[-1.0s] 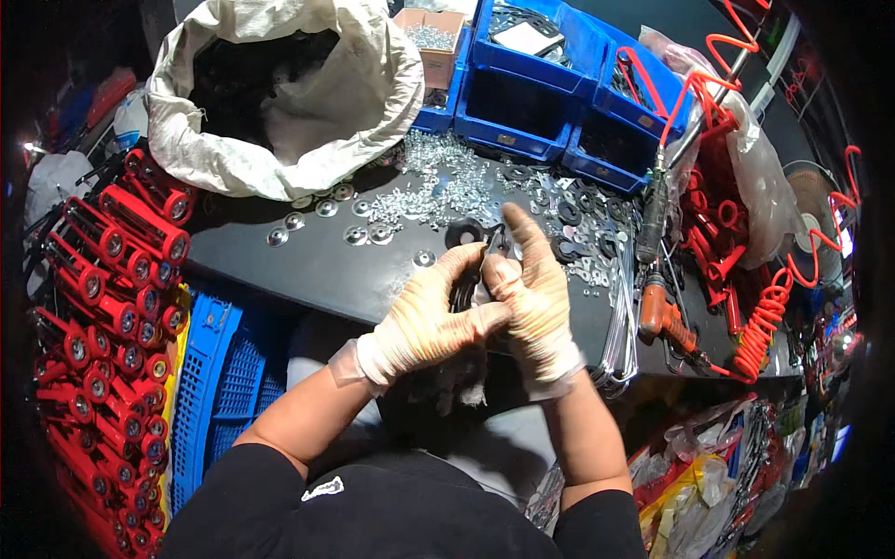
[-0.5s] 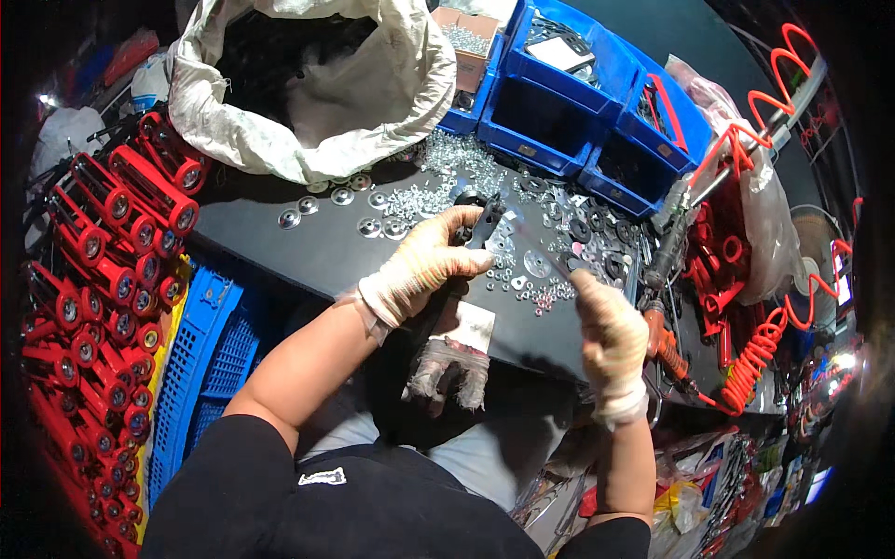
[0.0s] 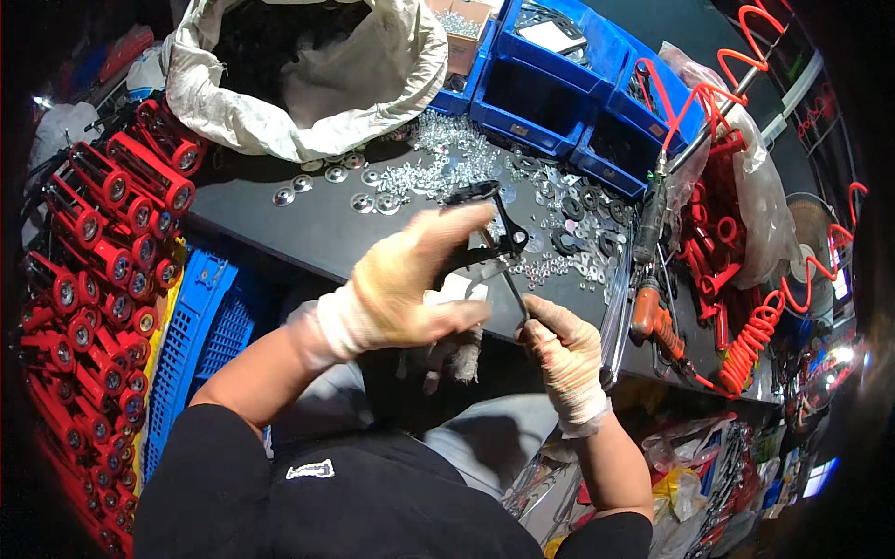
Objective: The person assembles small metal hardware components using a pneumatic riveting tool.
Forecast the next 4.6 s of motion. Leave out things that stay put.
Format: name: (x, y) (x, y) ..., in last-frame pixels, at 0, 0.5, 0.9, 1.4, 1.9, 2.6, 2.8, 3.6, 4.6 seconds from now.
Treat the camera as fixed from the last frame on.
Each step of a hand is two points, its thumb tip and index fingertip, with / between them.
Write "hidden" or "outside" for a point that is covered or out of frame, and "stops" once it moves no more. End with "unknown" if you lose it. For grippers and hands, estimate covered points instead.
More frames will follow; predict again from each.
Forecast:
black handle with round head: (487, 245) (439, 351) (506, 402) (377, 410) (443, 379) (432, 392) stops
thin metal rod: (509, 282) (524, 339) hidden hidden hidden hidden hidden hidden hidden
black ring washer: hidden hidden hidden hidden hidden hidden hidden (500, 347) (444, 348)
left hand: (478, 290)/(472, 195) (445, 319)/(488, 328) (524, 380)/(546, 339) (429, 417)/(405, 429) (438, 368)/(446, 356) (451, 160)/(455, 150) (445, 160)/(444, 144) (461, 373)/(471, 339) (459, 402)/(454, 298)
right hand: (529, 319)/(524, 300) (512, 253)/(518, 247) (533, 372)/(567, 340) (424, 422)/(419, 396) (422, 480)/(403, 462) (537, 177)/(534, 169) (555, 167)/(557, 168) (521, 331)/(520, 276) (612, 307)/(602, 303)

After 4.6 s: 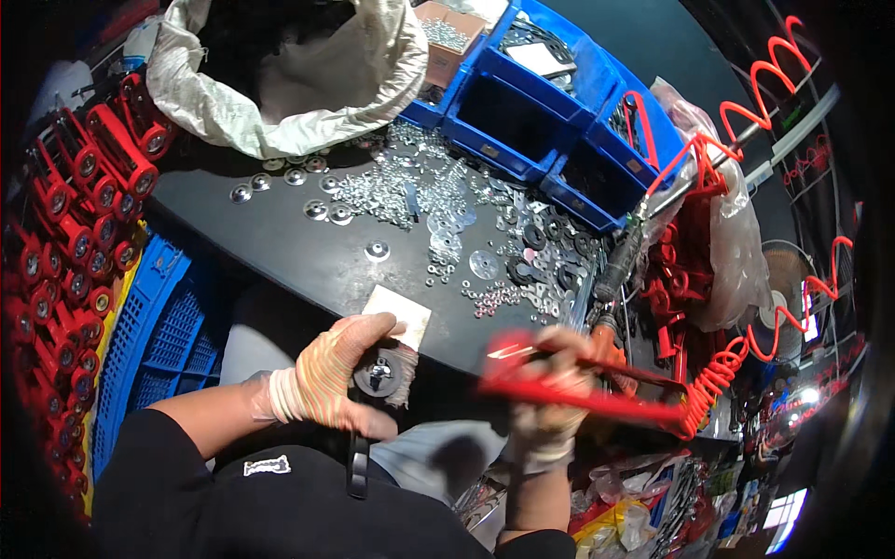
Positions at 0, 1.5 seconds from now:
red caulking gun frame: (585, 387) (548, 402)
large silver washer: (485, 264) (504, 205)
left hand: (389, 430)/(393, 324) (397, 404)/(410, 355)
right hand: (559, 351)/(550, 345) (489, 220)/(496, 210)

